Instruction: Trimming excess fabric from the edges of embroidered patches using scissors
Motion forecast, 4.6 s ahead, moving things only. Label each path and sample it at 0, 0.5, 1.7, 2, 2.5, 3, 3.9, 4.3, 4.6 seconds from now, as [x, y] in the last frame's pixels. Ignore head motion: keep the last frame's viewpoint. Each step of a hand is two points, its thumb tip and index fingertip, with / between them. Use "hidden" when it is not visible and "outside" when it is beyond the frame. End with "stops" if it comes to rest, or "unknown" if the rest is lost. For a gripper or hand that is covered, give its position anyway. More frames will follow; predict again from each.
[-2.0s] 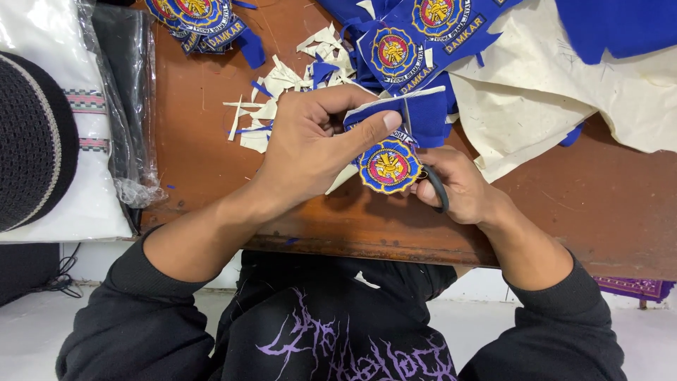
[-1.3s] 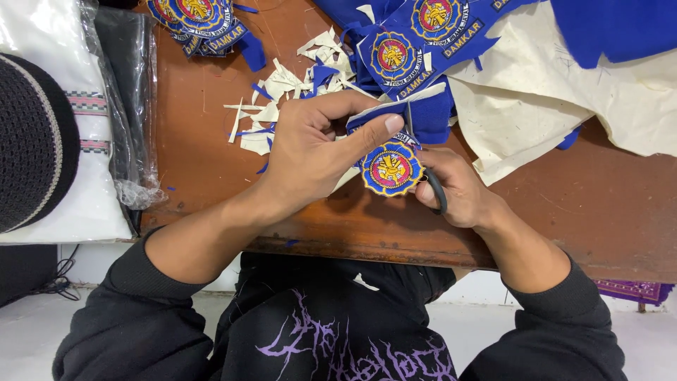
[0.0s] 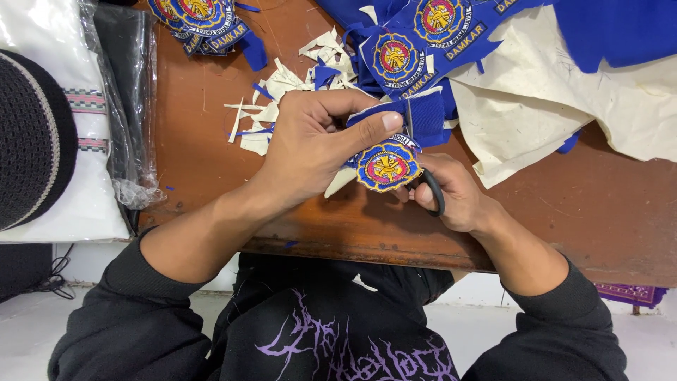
black-handled scissors: [418, 161] [418, 161] [435, 132] [441, 138] [440, 127] [436, 131] [409, 145] [404, 155] [407, 155]
single embroidered DAMKAR patch: [386, 157] [386, 156] [391, 162] [392, 186] [380, 139] [376, 129] [339, 99] [349, 108] [353, 112]
left hand: [396, 117]/[395, 127] [397, 117]/[395, 129] [404, 129]/[400, 135] [412, 165]/[409, 163] [408, 148]/[406, 137] [412, 140]/[405, 130] [373, 98]/[365, 112] [383, 108]/[373, 124] [387, 116]/[380, 128]
right hand: [420, 194]/[404, 196] [416, 191]/[402, 198] [431, 161]/[422, 171] [412, 152]/[417, 146] [418, 142]/[426, 145] [414, 145]/[424, 151] [393, 178]/[406, 177] [395, 195]/[396, 191] [405, 189]/[397, 192]

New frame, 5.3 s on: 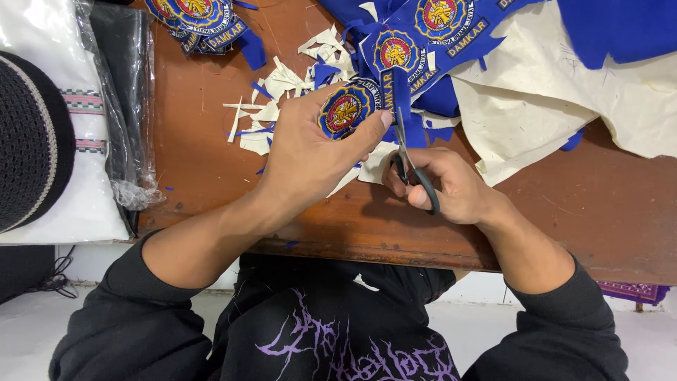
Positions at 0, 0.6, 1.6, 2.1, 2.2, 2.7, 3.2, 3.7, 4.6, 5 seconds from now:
single embroidered DAMKAR patch: [354, 108] [357, 109] [356, 109] [355, 109] [355, 109] [351, 111] [353, 119] [351, 119] [351, 120] [354, 126]
left hand: [383, 111]/[357, 137] [389, 115]/[380, 136] [395, 114]/[382, 147] [395, 112]/[384, 141] [395, 112]/[386, 139] [391, 113]/[374, 114] [390, 117]/[375, 143] [388, 112]/[379, 138] [384, 113]/[374, 142] [391, 118]/[378, 149]
right hand: [412, 193]/[406, 195] [412, 191]/[399, 192] [414, 196]/[411, 197] [414, 196]/[408, 197] [413, 197]/[408, 198] [398, 196]/[405, 196] [406, 196]/[405, 200] [409, 195]/[405, 199] stops

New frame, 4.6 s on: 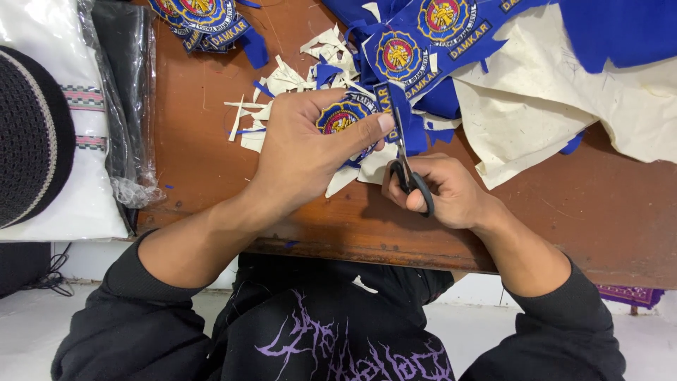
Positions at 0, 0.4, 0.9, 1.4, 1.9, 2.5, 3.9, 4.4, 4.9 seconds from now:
single embroidered DAMKAR patch: [354, 121] [357, 127] [358, 130] [357, 132] [359, 137] [363, 140] [364, 143] [367, 149] [368, 153]
left hand: [388, 114]/[377, 143] [395, 119]/[381, 150] [392, 124]/[378, 152] [393, 121]/[381, 137] [394, 122]/[376, 145] [399, 124]/[385, 142] [395, 121]/[388, 134] [399, 129]/[387, 145] [395, 122]/[388, 139]
right hand: [413, 200]/[411, 202] [414, 199]/[408, 203] [415, 202]/[407, 204] [414, 200]/[410, 204] [423, 202]/[415, 206] stops

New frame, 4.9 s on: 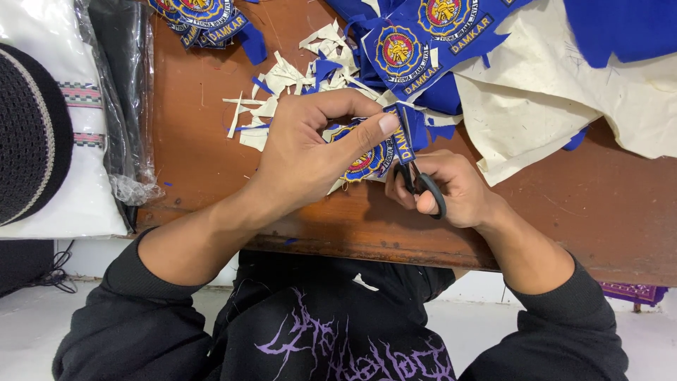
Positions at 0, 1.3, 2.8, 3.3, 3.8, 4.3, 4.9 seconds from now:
black-handled scissors: [414, 167] [413, 167] [411, 167] [413, 168] [417, 170] [432, 136] [439, 120]
single embroidered DAMKAR patch: [366, 149] [369, 152] [367, 158] [370, 162] [372, 167] [372, 143] [387, 126]
left hand: [394, 118]/[387, 135] [394, 122]/[387, 141] [391, 128]/[384, 140] [394, 129]/[389, 142] [399, 137]/[395, 148] [388, 105]/[389, 112] [380, 109]/[379, 58]
right hand: [422, 204]/[414, 204] [419, 205]/[414, 206] [420, 206]/[411, 205] [420, 205]/[411, 205] [426, 207]/[413, 204] [408, 161]/[412, 175] [406, 145]/[407, 150]

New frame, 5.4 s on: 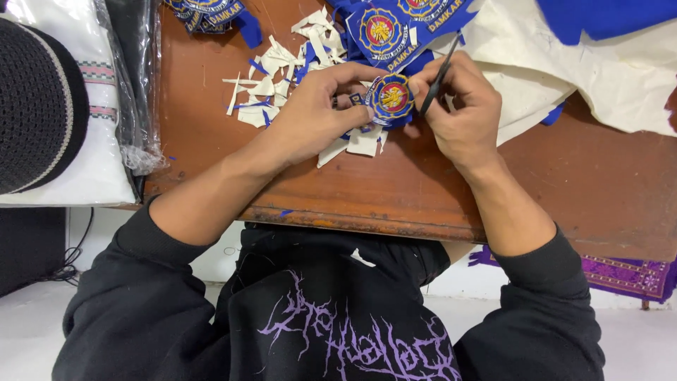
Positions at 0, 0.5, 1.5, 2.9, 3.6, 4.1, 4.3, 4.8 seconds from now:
black-handled scissors: [439, 78] [448, 69] [435, 78] [432, 79] [433, 78] [429, 80] [430, 78] [458, 60]
single embroidered DAMKAR patch: [386, 101] [395, 106] [396, 84] [393, 86] [391, 86] [387, 92] [388, 92] [315, 9]
left hand: [371, 113]/[391, 82] [389, 113]/[382, 103] [382, 90]/[377, 99] [363, 68]/[364, 84] [336, 40]/[343, 60] [370, 78]/[367, 92] [364, 74]/[367, 92] outside/[292, 6]
right hand: [414, 82]/[415, 86] [418, 77]/[421, 84] [405, 95]/[415, 94] [403, 99]/[420, 107] [405, 97]/[414, 102] [403, 98]/[412, 101] [403, 97]/[413, 103] [424, 77]/[423, 91]

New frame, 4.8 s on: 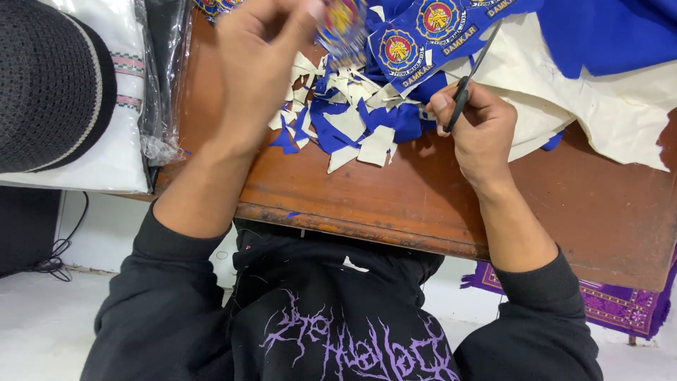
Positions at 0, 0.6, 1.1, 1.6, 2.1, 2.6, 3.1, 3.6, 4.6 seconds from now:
black-handled scissors: [469, 80] [468, 83] [478, 72] [488, 73] [410, 112] [425, 106] [403, 123] [412, 142] [406, 129]
single embroidered DAMKAR patch: [341, 23] [239, 5] stops
blue fabric strip with several embroidered patches: [439, 30] [439, 30] [442, 29] [427, 47] [437, 28] [432, 40] [430, 42] [415, 35] [412, 43]
left hand: [319, 6]/[324, 17] [306, 7]/[307, 3] [384, 54]/[379, 43] [364, 45]/[365, 42] [364, 64]/[380, 53] [368, 57]/[353, 80] [365, 54]/[388, 57] [369, 61]/[380, 48] [390, 88]/[390, 59]
right hand: [436, 93]/[434, 106] [440, 95]/[436, 103] [443, 84]/[437, 80] [449, 87]/[440, 77] [392, 137]/[403, 156] [405, 120]/[417, 147] [391, 148]/[410, 164] [406, 184]/[401, 167] [407, 161]/[405, 164]

